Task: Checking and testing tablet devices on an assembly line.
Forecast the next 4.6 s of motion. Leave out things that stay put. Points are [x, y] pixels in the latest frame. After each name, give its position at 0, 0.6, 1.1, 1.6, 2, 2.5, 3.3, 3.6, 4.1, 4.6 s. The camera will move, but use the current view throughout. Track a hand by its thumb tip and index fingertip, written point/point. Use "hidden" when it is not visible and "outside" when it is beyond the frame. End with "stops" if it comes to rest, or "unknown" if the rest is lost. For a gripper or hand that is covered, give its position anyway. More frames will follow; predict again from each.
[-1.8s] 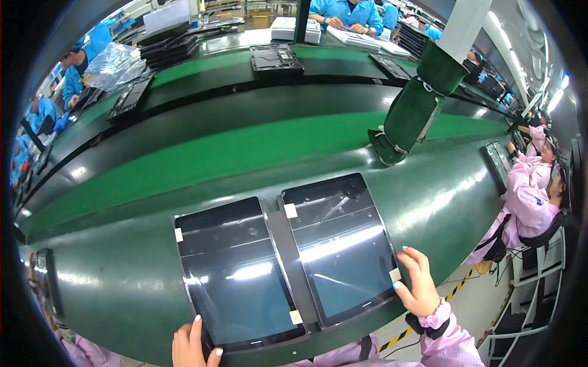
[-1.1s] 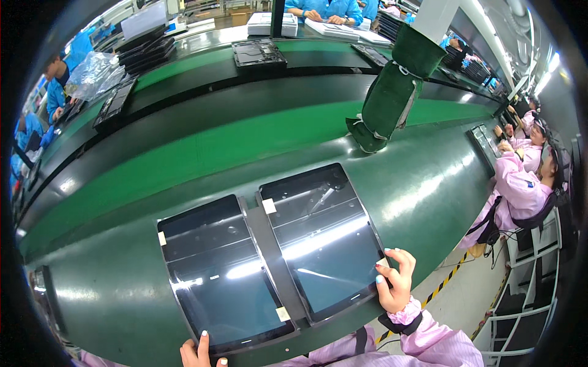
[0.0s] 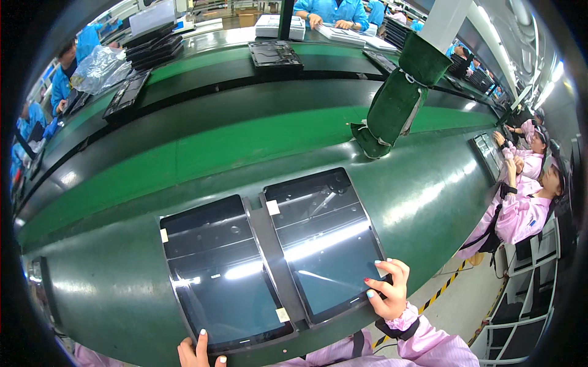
right hand: [369, 293]/[368, 281] [369, 291]/[369, 282] [372, 297]/[373, 283] [340, 329]/[341, 313] [392, 279]/[391, 267] [389, 266]/[388, 254] [382, 266]/[377, 256] [382, 264]/[377, 256] [380, 265]/[376, 258] [402, 256]/[400, 252]

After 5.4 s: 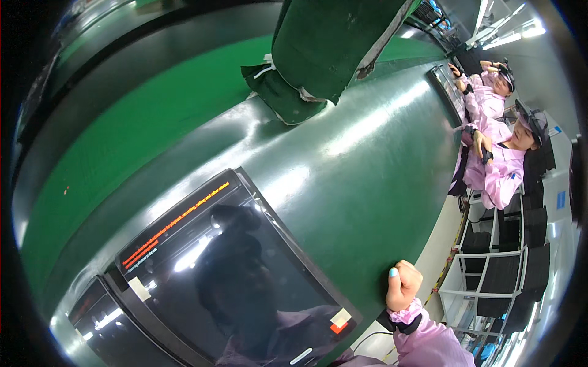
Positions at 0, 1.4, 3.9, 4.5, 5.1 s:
right hand: [392, 269]/[400, 282] [380, 245]/[378, 249] outside/[132, 357] [264, 215]/[260, 230] [258, 222]/[268, 237]

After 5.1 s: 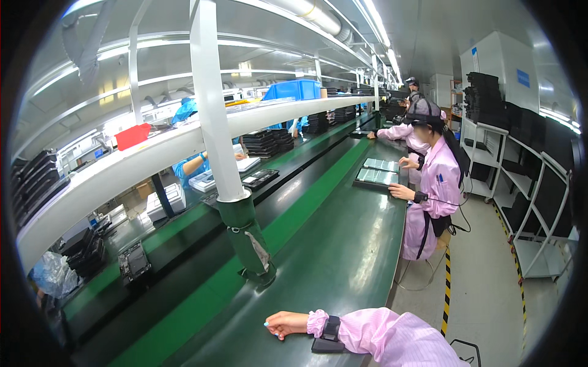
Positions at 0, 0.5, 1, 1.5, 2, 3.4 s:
right hand: [265, 324]/[273, 329] [266, 320]/[280, 323] [277, 308]/[293, 310] [276, 318]/[289, 317] stops

